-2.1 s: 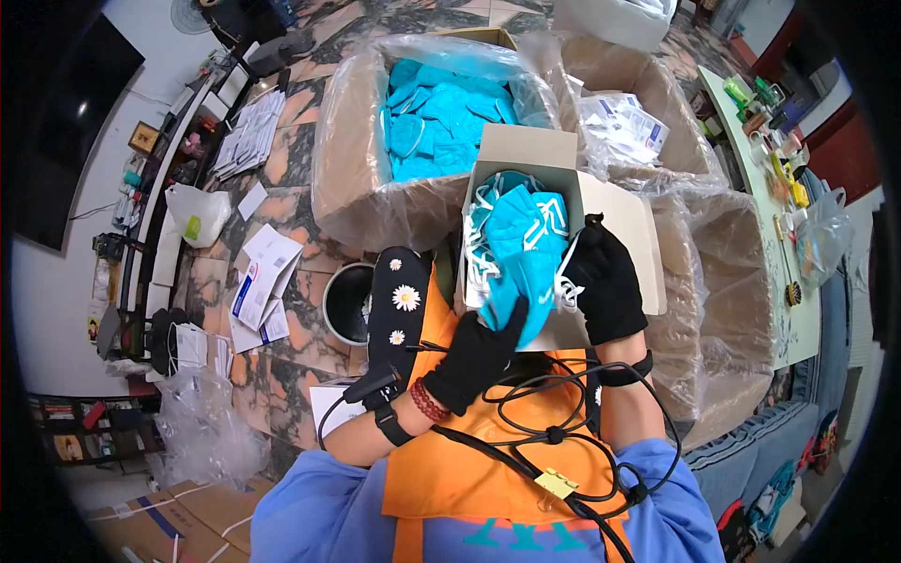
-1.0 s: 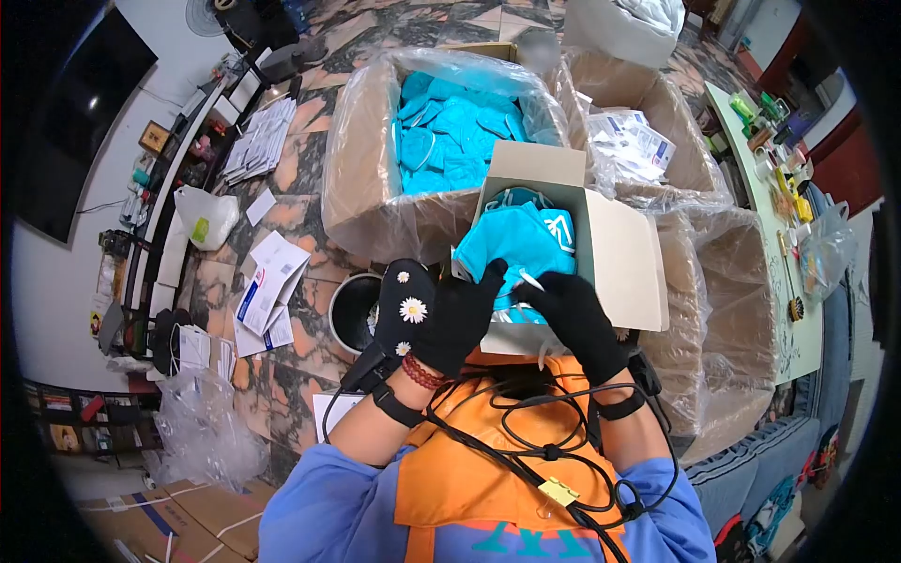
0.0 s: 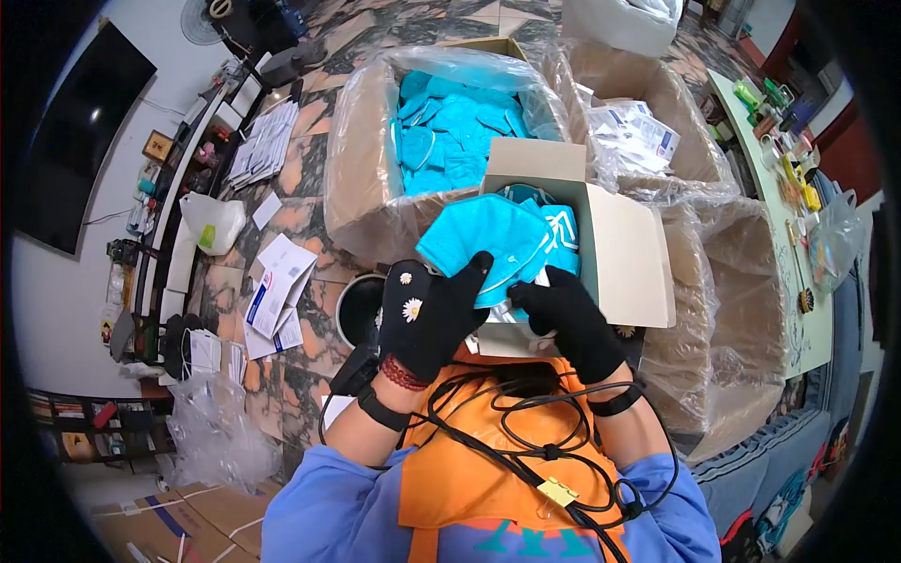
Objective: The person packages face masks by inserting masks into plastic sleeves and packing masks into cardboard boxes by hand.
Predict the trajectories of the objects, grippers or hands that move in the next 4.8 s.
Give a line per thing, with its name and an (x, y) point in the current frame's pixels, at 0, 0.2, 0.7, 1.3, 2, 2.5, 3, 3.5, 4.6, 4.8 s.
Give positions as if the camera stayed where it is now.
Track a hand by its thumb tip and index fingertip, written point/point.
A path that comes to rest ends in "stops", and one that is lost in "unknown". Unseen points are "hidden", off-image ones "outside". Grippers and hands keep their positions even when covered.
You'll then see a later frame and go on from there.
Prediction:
teal folded face mask: (484, 245) (485, 253) (438, 125) hidden hidden hidden hidden hidden hidden hidden
bunch of white elastic straps: (542, 281) (551, 273) (590, 230) (524, 220) (572, 263) (578, 276) (544, 332) (679, 319) (657, 275) (627, 278)
left hand: (474, 303)/(481, 263) (485, 311)/(490, 271) (442, 140)/(446, 139) (515, 196)/(534, 199) (548, 275)/(559, 287) (537, 285)/(545, 292) (519, 293)/(520, 295) (419, 242)/(432, 236) (587, 319)/(591, 337) (605, 322)/(611, 329)
right hand: (521, 280)/(517, 287) (534, 291)/(526, 283) (572, 233)/(561, 237) (517, 255)/(522, 224) (583, 226)/(575, 244) (588, 238)/(569, 249) (545, 298)/(539, 304) (660, 284)/(680, 234) (653, 229)/(664, 196) (631, 222)/(649, 190)

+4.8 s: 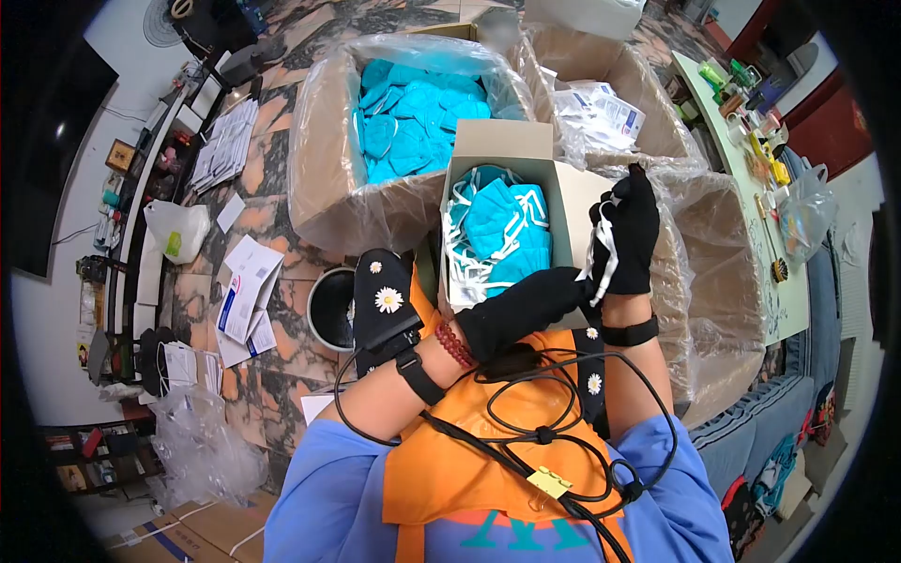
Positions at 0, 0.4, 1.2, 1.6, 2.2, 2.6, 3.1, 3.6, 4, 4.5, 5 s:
teal folded face mask: (521, 253) (521, 253) (521, 253) (521, 253) (521, 253) (521, 253) (521, 253) (521, 253) (511, 225) (539, 207) (555, 188)
bunch of white elastic straps: (604, 251) (578, 242) (560, 265) (549, 254) (768, 279) (755, 280) hidden hidden hidden hidden hidden
bunch of white elastic straps: hidden hidden hidden hidden hidden hidden hidden hidden hidden (529, 261) (554, 256)
left hand: (586, 295)/(592, 302) (552, 281)/(551, 285) (533, 292)/(532, 286) (519, 288)/(530, 272) (336, 248)/(347, 241) (346, 291)/(351, 283) (452, 211)/(449, 193) (494, 218)/(488, 187) (485, 196)/(477, 184) (497, 195)/(513, 182) (532, 222)/(528, 240)
right hand: (604, 195)/(621, 164) (595, 211)/(583, 188) (548, 281)/(538, 276) (526, 272)/(533, 270) (776, 281)/(770, 252) (733, 288)/(740, 285) (709, 293)/(719, 284) (565, 254)/(563, 252) (546, 258)/(542, 255) (563, 224)/(572, 211) (583, 218)/(579, 185)

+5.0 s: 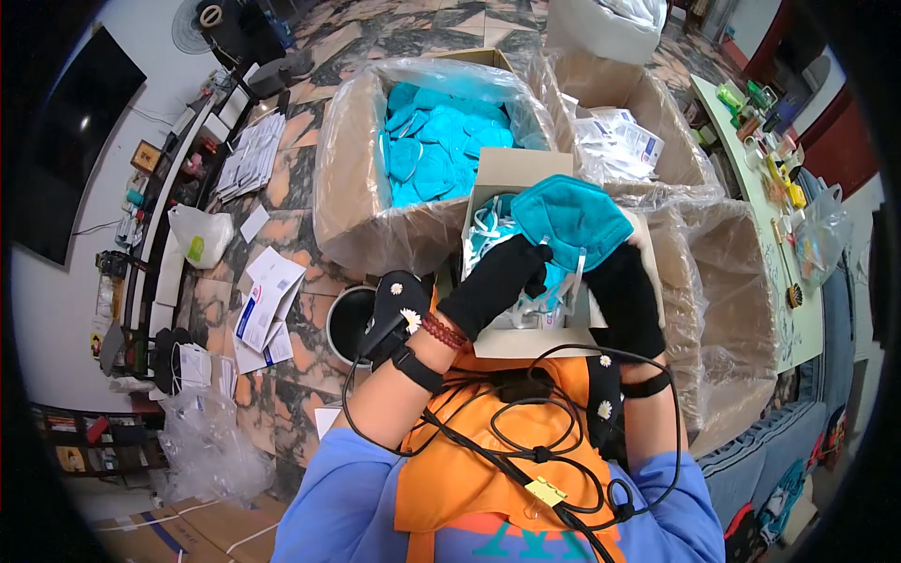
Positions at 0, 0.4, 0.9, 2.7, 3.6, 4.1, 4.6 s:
teal folded face mask: (572, 221) (571, 242) (519, 354) (533, 355) (444, 132) stops
bunch of white elastic straps: (569, 286) (471, 244) (385, 211) (704, 237) (524, 228) (582, 253) (584, 263)
left hand: (548, 253)/(544, 270) (539, 284)/(543, 280) (376, 201)/(377, 203) (536, 376)/(550, 346) (521, 216)/(538, 209) (558, 274)/(569, 269) (574, 300)/(573, 307)
right hand: (598, 250)/(595, 217) (559, 261)/(559, 269) (518, 385)/(523, 341) (691, 242)/(691, 229) (514, 246)/(524, 235) (593, 221)/(572, 227) (601, 220)/(582, 225)

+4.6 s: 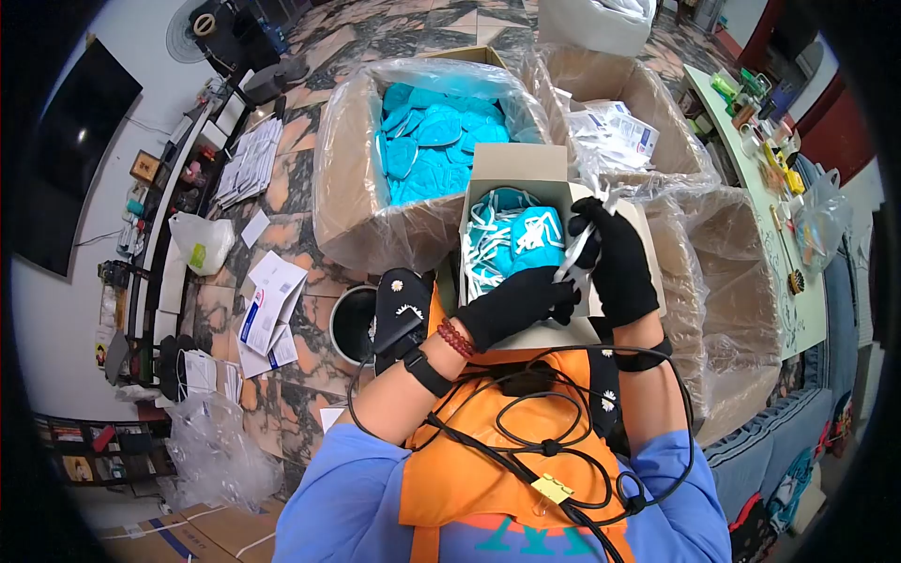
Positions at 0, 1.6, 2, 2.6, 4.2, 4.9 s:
bunch of white elastic straps: (580, 251) (604, 279) (576, 292) hidden (750, 326) (735, 324)
left hand: (572, 288)/(572, 296) (504, 249)/(509, 248) (573, 303)/(564, 287) (540, 330)/(565, 308) (353, 352)/(361, 340) (374, 274)/(372, 270)
right hand: (595, 207)/(576, 213) (623, 233)/(603, 224) (598, 233)/(577, 230) (555, 285)/(575, 205) (751, 330)/(732, 325) (733, 333)/(748, 324)

